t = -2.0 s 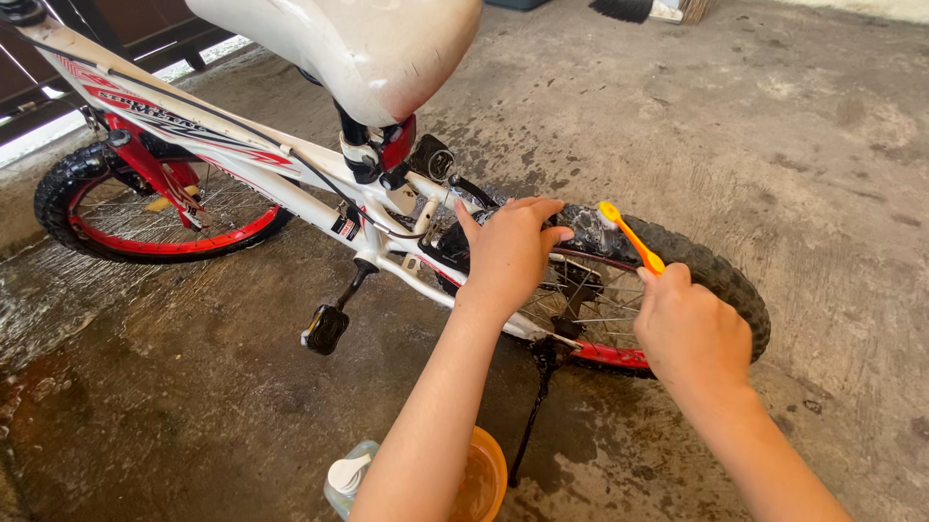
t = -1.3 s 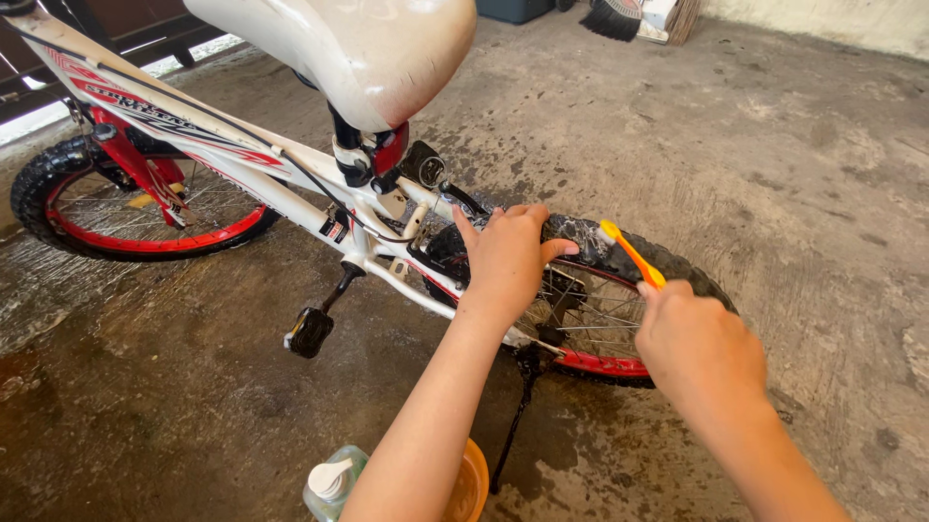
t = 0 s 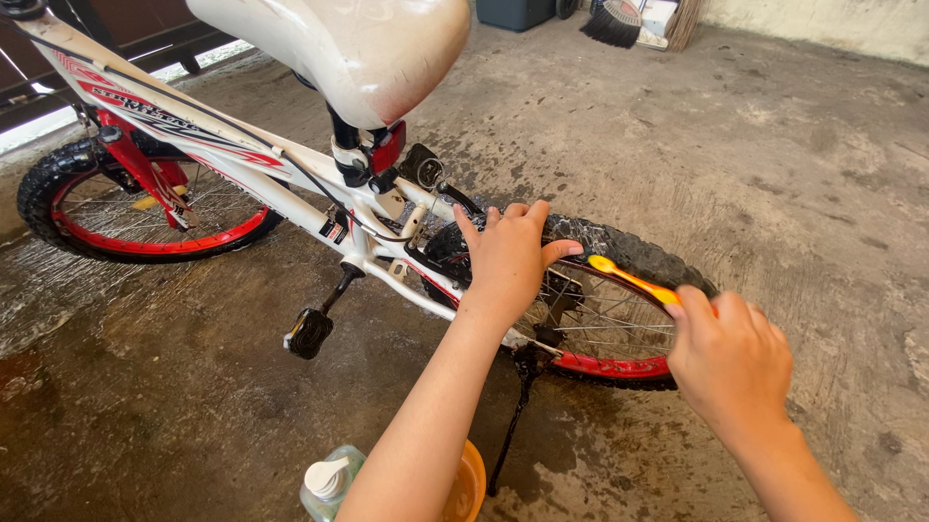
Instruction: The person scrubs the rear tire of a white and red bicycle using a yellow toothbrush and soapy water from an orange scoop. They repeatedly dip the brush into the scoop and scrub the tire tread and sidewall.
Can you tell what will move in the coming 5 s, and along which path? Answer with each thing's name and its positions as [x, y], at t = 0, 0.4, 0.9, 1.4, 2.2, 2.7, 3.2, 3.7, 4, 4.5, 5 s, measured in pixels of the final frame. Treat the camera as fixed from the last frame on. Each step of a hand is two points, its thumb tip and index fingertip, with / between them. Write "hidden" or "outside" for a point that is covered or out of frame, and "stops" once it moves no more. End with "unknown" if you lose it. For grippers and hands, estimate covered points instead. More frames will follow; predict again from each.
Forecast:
yellow and orange toothbrush: [649, 289] [656, 279] [643, 287] [628, 283] [691, 308] [679, 297] [621, 331] [466, 512] [450, 495] [419, 447] [408, 463]
left hand: [580, 247]/[539, 216] [573, 243]/[547, 213] [566, 240]/[547, 216] [566, 240]/[548, 215] [572, 240]/[553, 215] [576, 240]/[552, 206] [567, 249]/[546, 202] [485, 278]/[476, 245] [418, 374]/[409, 360] [363, 400]/[358, 416] [342, 400]/[343, 421]
right hand: [677, 313]/[687, 306] [686, 298]/[695, 291] [686, 310]/[699, 312] [676, 300]/[686, 301] [708, 318]/[721, 308] [678, 313]/[690, 322] [630, 358]/[642, 365] [474, 505]/[475, 500] [468, 488]/[470, 489] [429, 436]/[445, 454] [421, 450]/[437, 468]

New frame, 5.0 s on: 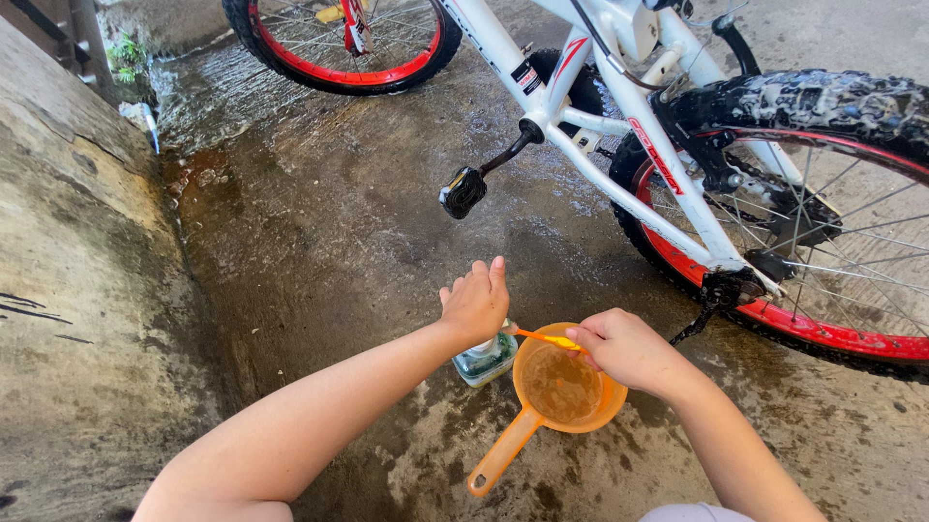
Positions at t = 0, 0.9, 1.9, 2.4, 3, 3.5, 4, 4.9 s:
yellow and orange toothbrush: [553, 341] outside outside outside outside outside outside outside
left hand: [500, 262]/[490, 282] [882, 170]/[903, 103] [926, 118]/[922, 104] [925, 118]/[916, 106] [922, 119]/[912, 104] [905, 116]/[912, 78] [893, 120]/[914, 100] outside
right hand: [572, 333]/[580, 355] outside outside outside outside outside outside outside

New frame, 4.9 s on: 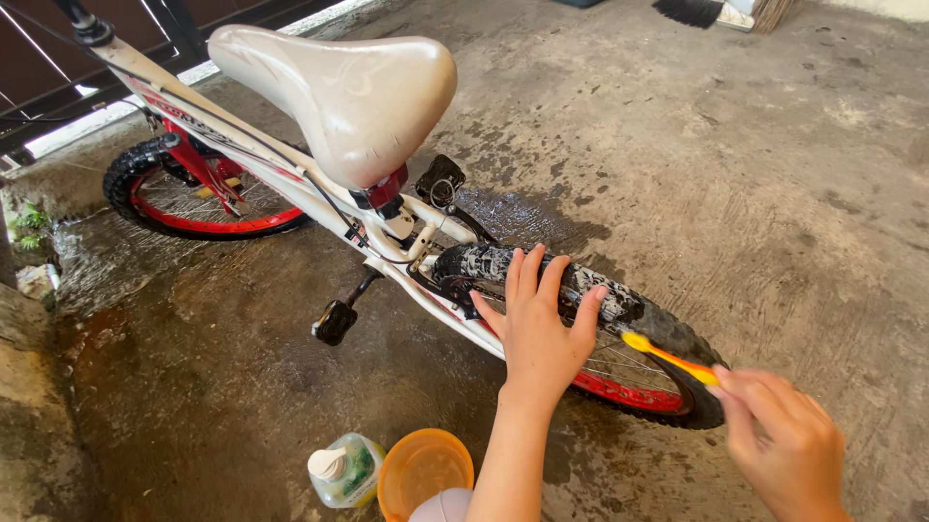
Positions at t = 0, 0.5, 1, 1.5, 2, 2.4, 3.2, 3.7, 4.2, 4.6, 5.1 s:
yellow and orange toothbrush: [687, 365] [700, 385] [676, 372] [711, 331] [664, 342] [666, 348] [680, 331] [685, 334] [693, 360] [695, 377] [732, 394]
left hand: [597, 292]/[563, 259] [592, 293]/[562, 264] [592, 292]/[562, 261] [594, 295]/[565, 262] [599, 296]/[591, 269] [604, 294]/[587, 268] [608, 295]/[583, 265] [606, 296]/[584, 269] [612, 298]/[585, 269] [613, 297]/[584, 269] [636, 313]/[582, 266]
right hand: [712, 377]/[709, 361] [722, 390]/[721, 382] [720, 390]/[710, 383] [759, 371]/[757, 380] [707, 378]/[708, 369] [709, 378]/[710, 369] [705, 378]/[708, 372] [709, 376]/[716, 375] [708, 390]/[715, 392] [715, 404]/[724, 395] [745, 391]/[748, 381]

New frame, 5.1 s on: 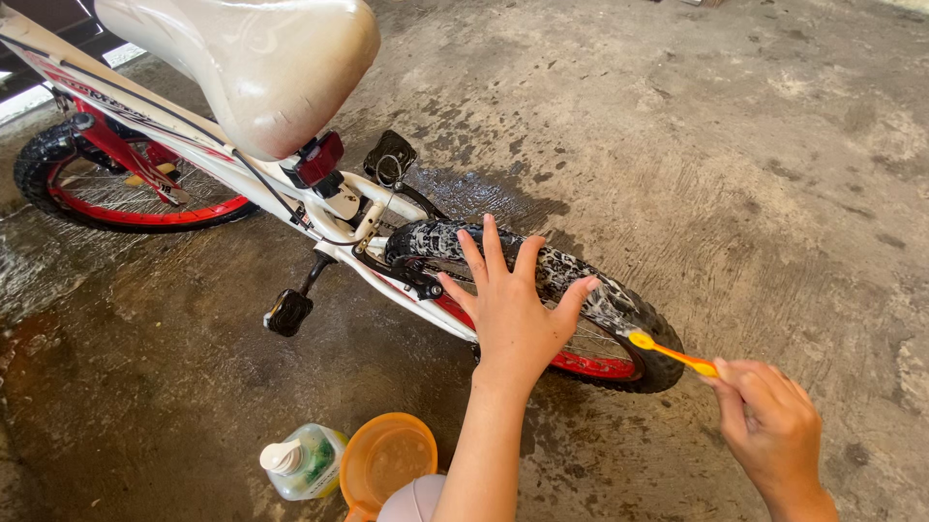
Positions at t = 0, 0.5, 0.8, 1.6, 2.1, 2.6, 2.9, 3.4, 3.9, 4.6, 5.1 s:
yellow and orange toothbrush: [688, 360] [680, 362] [647, 345] [658, 340] [657, 357] [680, 368] [687, 364] [713, 386] [667, 375] [657, 347] [681, 365]
left hand: [593, 283]/[540, 240] [598, 289]/[535, 237] [599, 289]/[538, 241] [599, 296]/[540, 245] [611, 300]/[577, 258] [624, 310]/[580, 260] [627, 313]/[581, 259] [630, 310]/[578, 256] [617, 303]/[580, 257] [610, 307]/[582, 267] [626, 301]/[587, 256]
right hand: [700, 356]/[703, 346] [699, 364]/[700, 353] [685, 361]/[678, 347] [705, 366]/[703, 358] [708, 387]/[704, 378] [726, 390]/[716, 375] [747, 400]/[744, 395] [730, 388]/[736, 379] [674, 380]/[680, 373] [673, 373]/[683, 365] [694, 388]/[702, 383]

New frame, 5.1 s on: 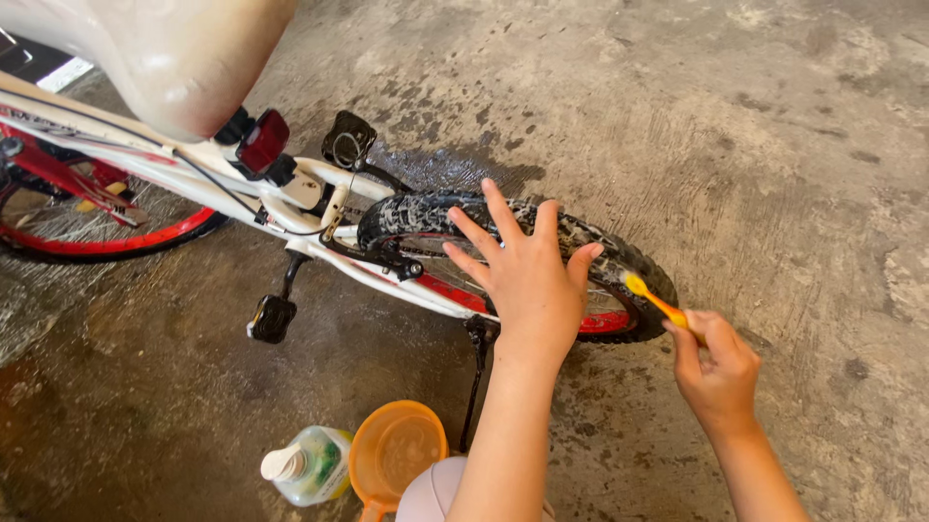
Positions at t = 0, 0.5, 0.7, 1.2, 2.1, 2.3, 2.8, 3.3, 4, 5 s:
yellow and orange toothbrush: [666, 307] [681, 327] [693, 327] [679, 328] [674, 338] [685, 337] [683, 335] [700, 338] [667, 295] [649, 285]
left hand: [598, 248]/[553, 209] [630, 264]/[594, 219] [630, 264]/[592, 228] [630, 264]/[592, 227] [629, 265]/[593, 227] [630, 268]/[593, 226] [647, 287]/[617, 234] [633, 282]/[613, 234] [608, 277]/[597, 210] [579, 261]/[543, 205]
right hand: [682, 328]/[689, 322] [688, 332]/[697, 325] [694, 332]/[699, 326] [687, 339]/[697, 336] [692, 363]/[703, 364] [704, 362]/[708, 337] [706, 357]/[722, 356] [703, 352]/[717, 342] [675, 325]/[681, 345] [646, 310]/[661, 336]

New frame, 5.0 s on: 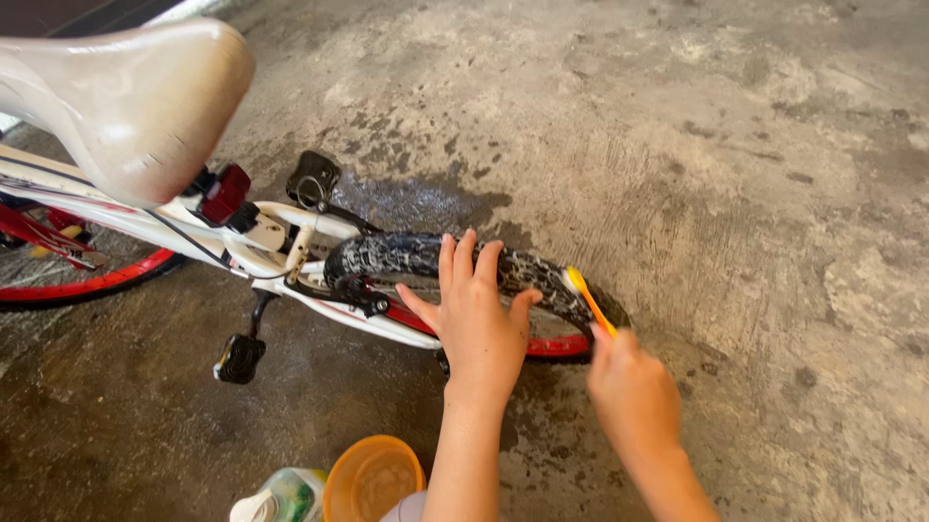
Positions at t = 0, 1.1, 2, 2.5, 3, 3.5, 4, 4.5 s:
yellow and orange toothbrush: [599, 315] [579, 292] [569, 274] [606, 303] [593, 301] [596, 303] [602, 337] [613, 349]
left hand: [532, 298]/[495, 247] [524, 299]/[490, 249] [530, 299]/[462, 233] [529, 304]/[501, 252] [533, 319]/[535, 262] [531, 312]/[536, 262] [528, 313]/[536, 260] [535, 310]/[536, 261]
right hand: [598, 340]/[613, 363] [585, 307]/[603, 352] [568, 287]/[586, 330] [606, 317]/[618, 352] [599, 333]/[612, 362] [595, 329]/[606, 357] [600, 341]/[611, 367] [607, 356]/[616, 382]

